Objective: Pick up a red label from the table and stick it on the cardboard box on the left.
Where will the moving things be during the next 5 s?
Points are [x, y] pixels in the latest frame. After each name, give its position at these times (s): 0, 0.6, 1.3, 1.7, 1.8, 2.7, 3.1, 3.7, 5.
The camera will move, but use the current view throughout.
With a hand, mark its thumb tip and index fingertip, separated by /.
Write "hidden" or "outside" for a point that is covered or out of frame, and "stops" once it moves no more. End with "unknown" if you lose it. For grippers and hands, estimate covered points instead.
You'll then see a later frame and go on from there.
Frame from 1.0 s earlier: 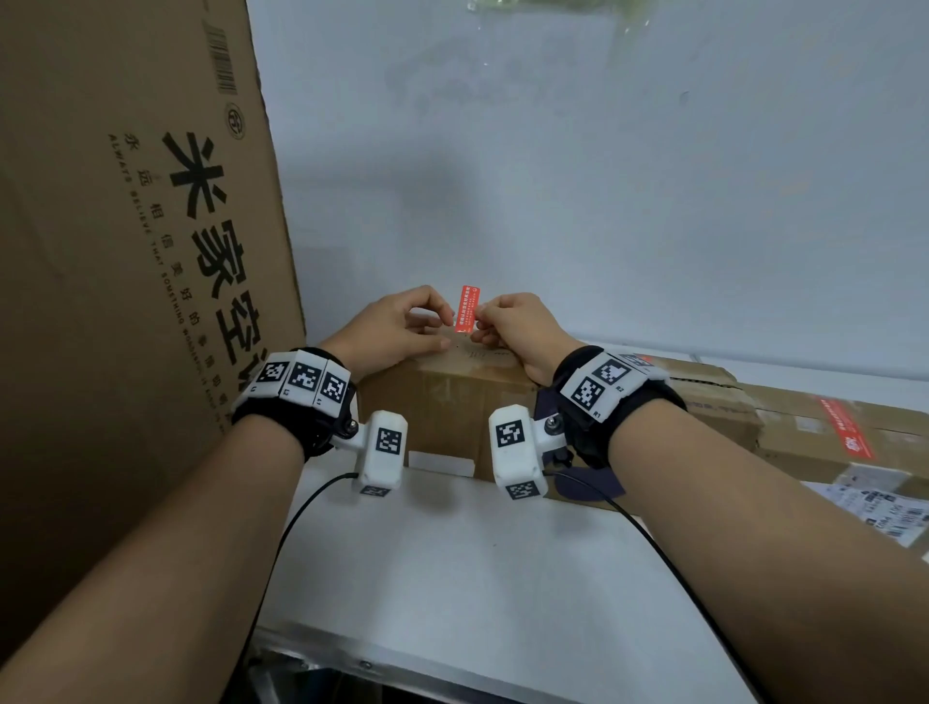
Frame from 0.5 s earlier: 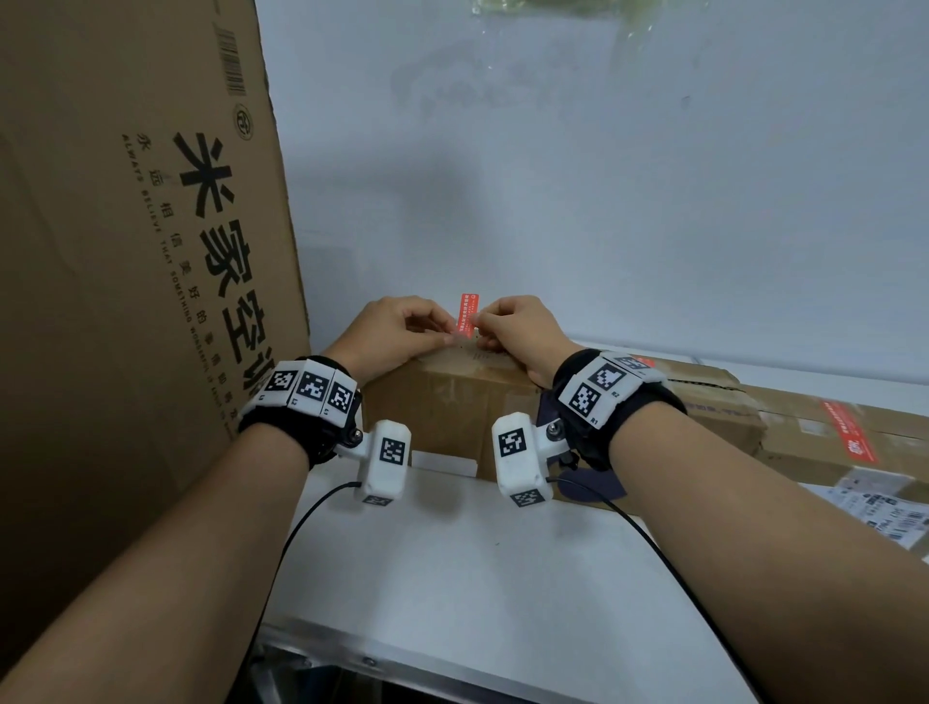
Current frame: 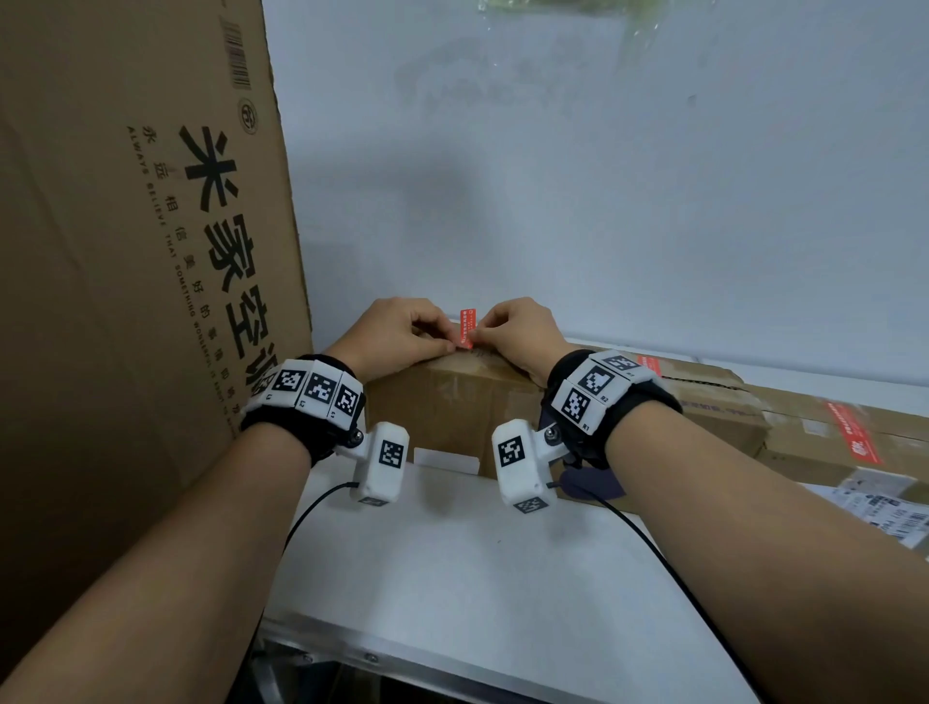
left hand: [454, 346]/[458, 340] [437, 345]/[463, 349] [434, 339]/[458, 344] [433, 331]/[459, 326] [436, 332]/[461, 326] [453, 331]/[464, 325] [434, 331]/[458, 331] [437, 332]/[457, 330] [424, 349]/[451, 357]
right hand: [469, 332]/[476, 334] [467, 336]/[475, 337] [468, 336]/[486, 340] [476, 326]/[487, 325] [481, 326]/[488, 325] [491, 336]/[475, 334] [481, 347]/[462, 347] [481, 353]/[454, 351] [491, 351]/[483, 338]

